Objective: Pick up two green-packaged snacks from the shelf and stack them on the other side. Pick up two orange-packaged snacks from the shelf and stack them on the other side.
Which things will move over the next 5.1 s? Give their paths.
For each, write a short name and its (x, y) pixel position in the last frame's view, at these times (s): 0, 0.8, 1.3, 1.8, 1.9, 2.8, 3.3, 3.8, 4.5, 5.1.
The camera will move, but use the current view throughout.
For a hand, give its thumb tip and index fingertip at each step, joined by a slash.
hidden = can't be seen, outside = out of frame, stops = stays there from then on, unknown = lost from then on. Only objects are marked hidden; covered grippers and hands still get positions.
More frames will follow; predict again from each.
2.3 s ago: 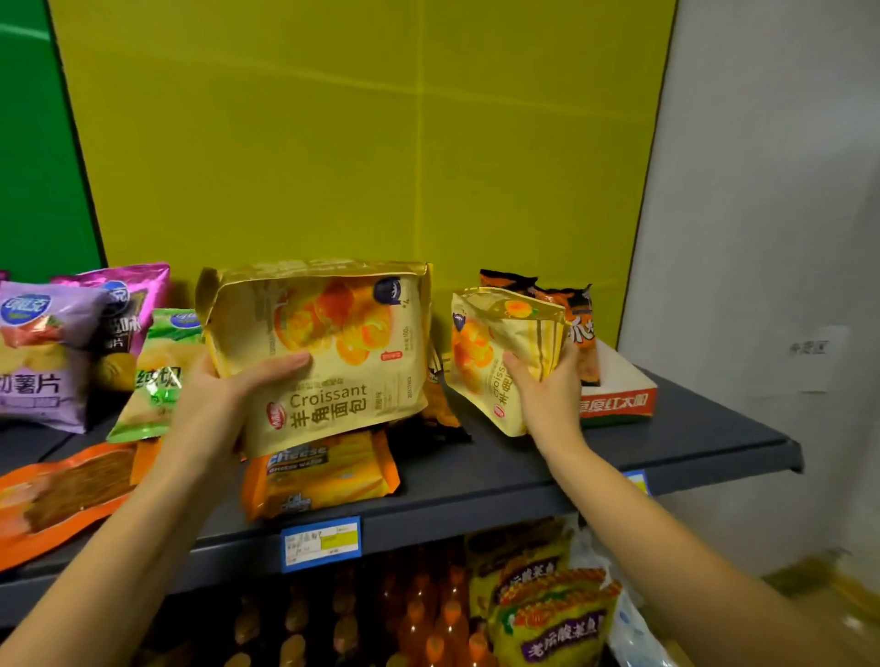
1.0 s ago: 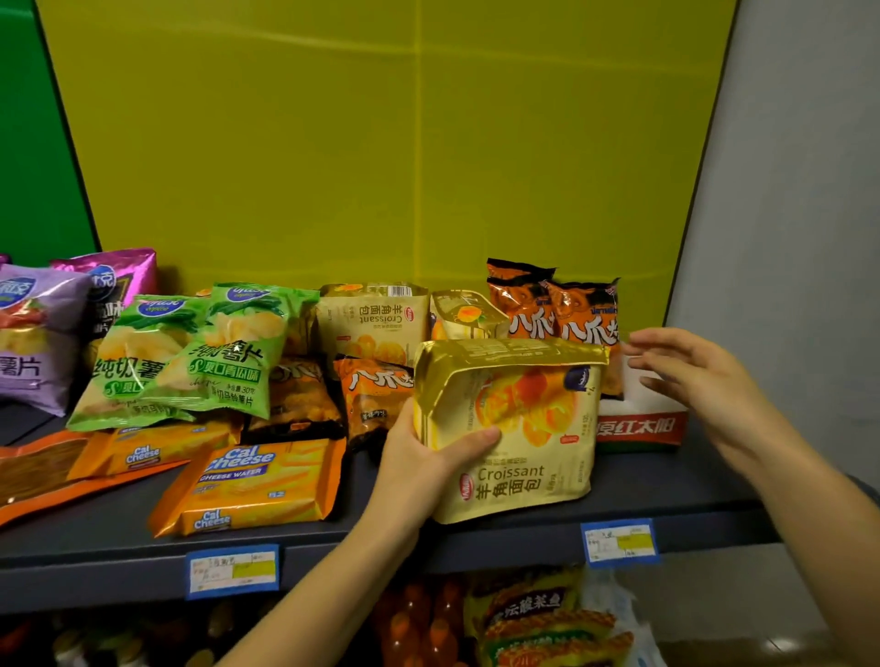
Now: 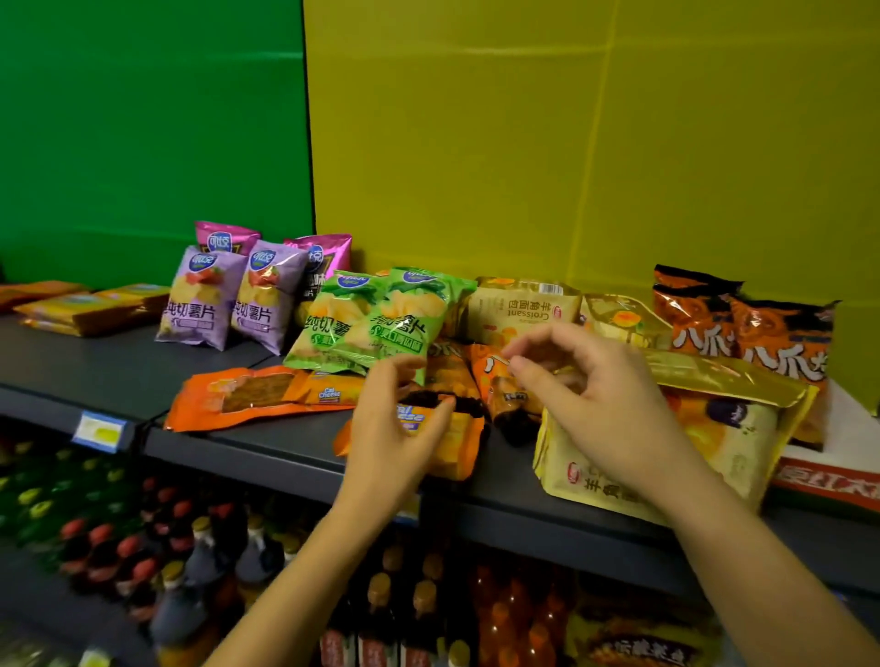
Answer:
green chip bag: (333, 322) (340, 321) (244, 239) (169, 294) (171, 303) (162, 297) (149, 294) stops
green chip bag: (404, 322) (404, 324) (352, 243) (270, 264) (260, 279) (241, 311) (229, 313) stops
orange Cal Cheese wafer pack: (327, 391) (327, 391) (327, 391) (327, 391) (327, 391) (327, 391) (327, 391) (327, 391) (327, 391) (351, 370)
orange Cal Cheese wafer pack: (429, 437) (429, 437) (429, 437) (429, 437) (429, 437) (429, 437) (429, 437) (429, 437) (429, 437) (405, 436)
left hand: (457, 398)/(433, 361) (337, 335)/(345, 331) (253, 269)/(249, 258) (163, 310)/(146, 291) (164, 320)/(148, 299) (154, 314)/(150, 292) (128, 309)/(149, 288) (98, 280)/(101, 266) (296, 358)/(290, 373) (347, 360)/(337, 366)
right hand: (507, 358)/(493, 352) (378, 305)/(456, 308) (303, 235)/(389, 232) (235, 254)/(306, 261) (236, 275)/(292, 278) (223, 303)/(287, 303) (212, 304)/(276, 301) (234, 292)/(283, 292) (389, 424)/(457, 415) (382, 422)/(463, 414)

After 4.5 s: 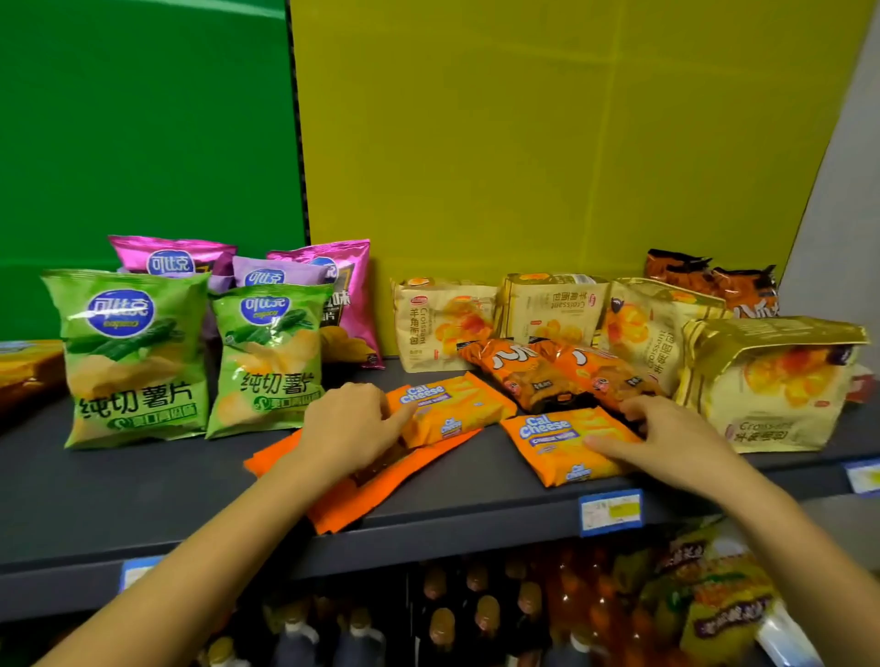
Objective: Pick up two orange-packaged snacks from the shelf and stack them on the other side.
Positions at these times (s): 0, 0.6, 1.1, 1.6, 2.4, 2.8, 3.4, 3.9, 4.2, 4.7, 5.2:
orange Cal Cheese wafer pack: (448, 407) (467, 393) (456, 387) (436, 402) (532, 411) (520, 390) (126, 426) outside outside outside outside
orange Cal Cheese wafer pack: (569, 444) (560, 446) (561, 457) (568, 459) (563, 452) (559, 433) (422, 409) outside outside outside outside
left hand: (415, 395)/(388, 416) (453, 384)/(416, 394) (435, 378)/(419, 379) (403, 394)/(399, 400) (496, 415)/(496, 404) (480, 395)/(476, 382) (79, 441)/(105, 419) outside outside outside outside
right hand: (582, 437)/(613, 411) (573, 437)/(600, 408) (578, 448)/(600, 426) (577, 455)/(627, 467) (571, 449)/(590, 458) (563, 426)/(573, 425) (448, 377)/(455, 361) (23, 438)/(75, 419) outside outside/(26, 282) (12, 285)/(49, 291)

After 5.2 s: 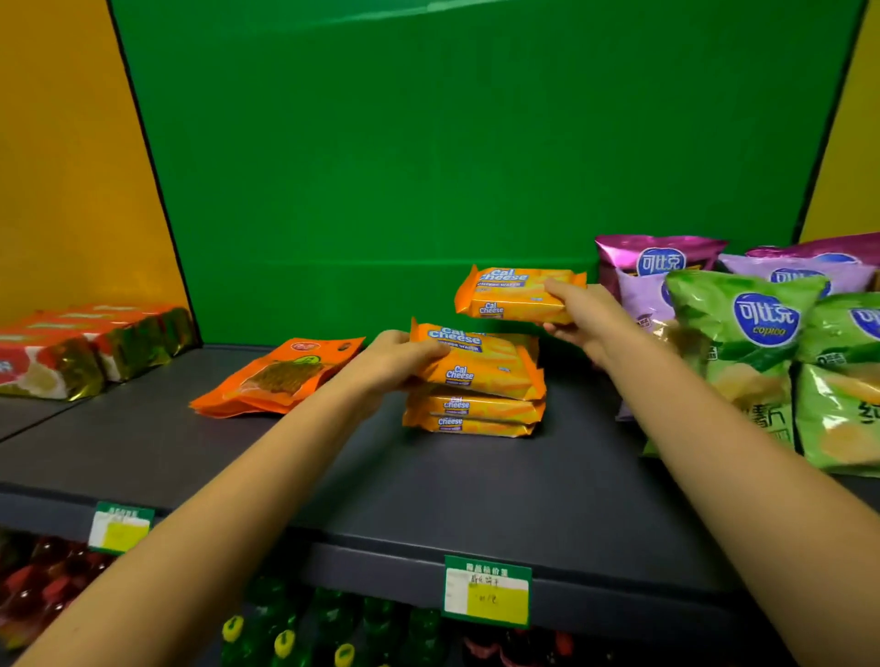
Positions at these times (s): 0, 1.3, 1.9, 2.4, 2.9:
orange Cal Cheese wafer pack: (474, 362) (441, 375) (438, 376) (456, 381) (456, 381)
orange Cal Cheese wafer pack: (520, 294) (467, 330) stops
left hand: (447, 343)/(446, 353) (451, 360)/(466, 369) (437, 324)/(470, 351) (427, 333)/(442, 348) (507, 389)/(508, 380)
right hand: (541, 283)/(546, 288) (515, 340)/(486, 356) (530, 320)/(497, 344) (543, 323)/(519, 345) (663, 411)/(661, 399)

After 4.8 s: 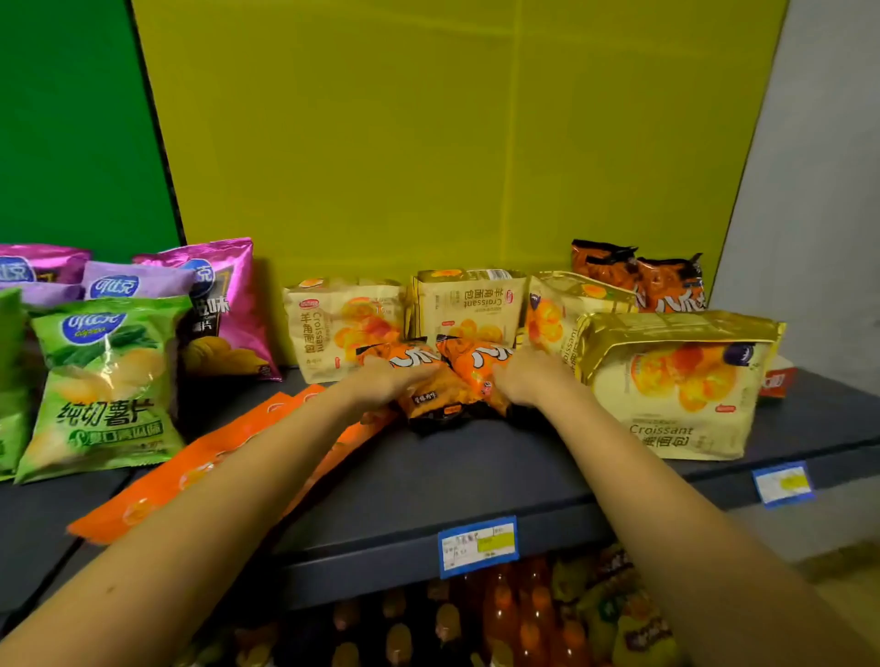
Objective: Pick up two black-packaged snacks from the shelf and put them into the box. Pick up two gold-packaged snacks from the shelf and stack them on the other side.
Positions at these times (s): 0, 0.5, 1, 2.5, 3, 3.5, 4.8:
black and orange snack bag: (418, 377) (406, 365) (455, 297) (697, 301) (662, 313) (658, 314) (652, 316)
black and orange snack bag: (478, 369) (468, 372) (673, 289) (826, 254) (717, 304) (700, 311) (703, 319)
left hand: (434, 364)/(402, 385) (442, 376)/(410, 357) (501, 335)/(454, 261) (728, 316)/(666, 289) (688, 334)/(624, 303) (676, 340)/(626, 296) (534, 401)/(537, 400)
right hand: (504, 364)/(519, 358) (456, 376)/(504, 347) (679, 303)/(712, 249) (838, 266)/(821, 246) (740, 318)/(737, 294) (714, 332)/(736, 270) (735, 369)/(667, 315)

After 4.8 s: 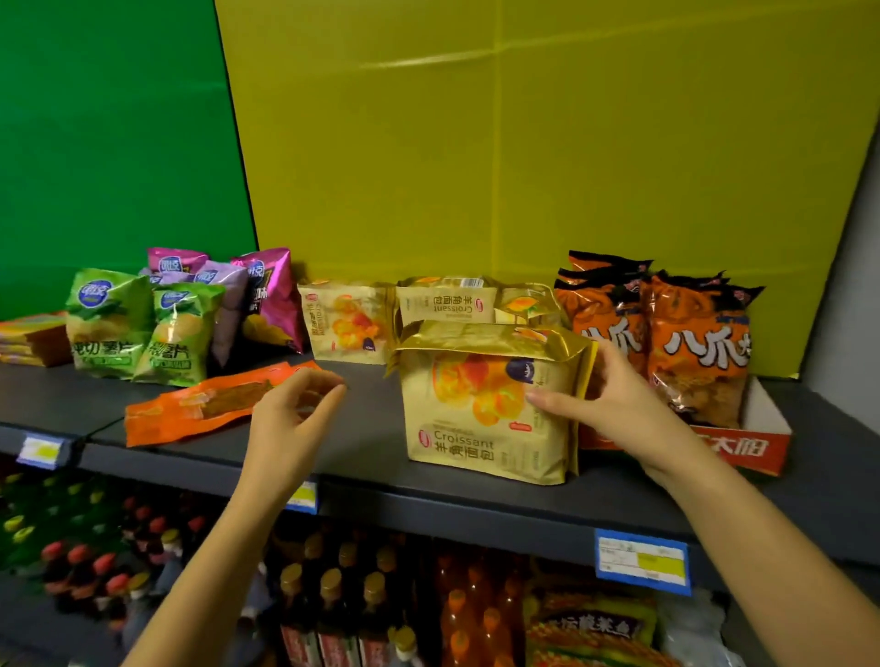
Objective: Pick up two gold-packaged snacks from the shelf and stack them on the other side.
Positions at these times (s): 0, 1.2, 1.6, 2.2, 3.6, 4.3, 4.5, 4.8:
gold croissant bag: (490, 402) (690, 350) (683, 331) (589, 302) (246, 302) stops
gold croissant bag: (529, 305) (530, 360) (528, 363) (463, 333) (333, 325) (363, 325) (363, 349) (370, 349)
left hand: (342, 385)/(348, 386) (511, 343)/(562, 292) (509, 349)/(541, 310) (437, 322)/(462, 277) (297, 336)/(296, 333) (278, 334)/(291, 326) (289, 349)/(305, 330) (295, 356)/(319, 333)
right hand: (530, 396)/(557, 336) (810, 364)/(841, 321) (818, 344)/(844, 305) (707, 297)/(731, 265) (403, 311)/(412, 297) (327, 335)/(348, 315) (332, 352)/(368, 333) (350, 362)/(373, 321)

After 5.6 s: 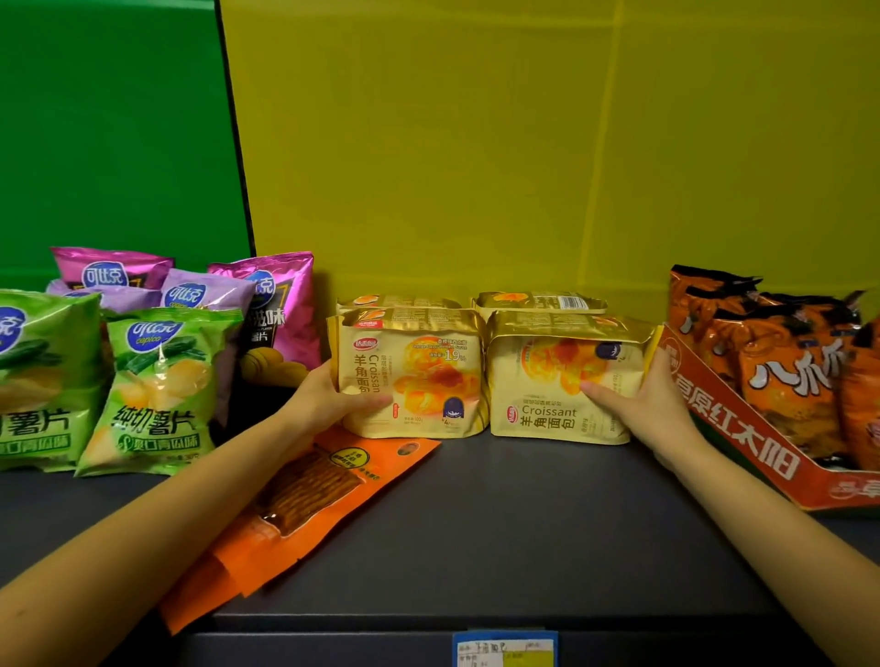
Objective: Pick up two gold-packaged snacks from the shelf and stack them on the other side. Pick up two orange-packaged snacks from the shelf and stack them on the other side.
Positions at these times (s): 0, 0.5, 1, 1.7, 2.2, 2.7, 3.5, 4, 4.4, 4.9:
orange spicy strip pouch: (311, 490) (311, 490) (266, 509) (408, 531) (350, 546) outside outside outside outside outside
orange spicy strip pouch: (201, 591) (201, 591) (201, 591) (240, 544) outside hidden outside outside outside outside
left hand: (390, 401)/(381, 370) (295, 436)/(268, 437) (276, 459)/(280, 443) (248, 472)/(237, 481) outside unknown
right hand: (581, 382)/(631, 343) (493, 452)/(479, 456) (355, 483)/(394, 511) (466, 468)/(461, 464) (403, 433)/(389, 396) outside outside outside outside outside

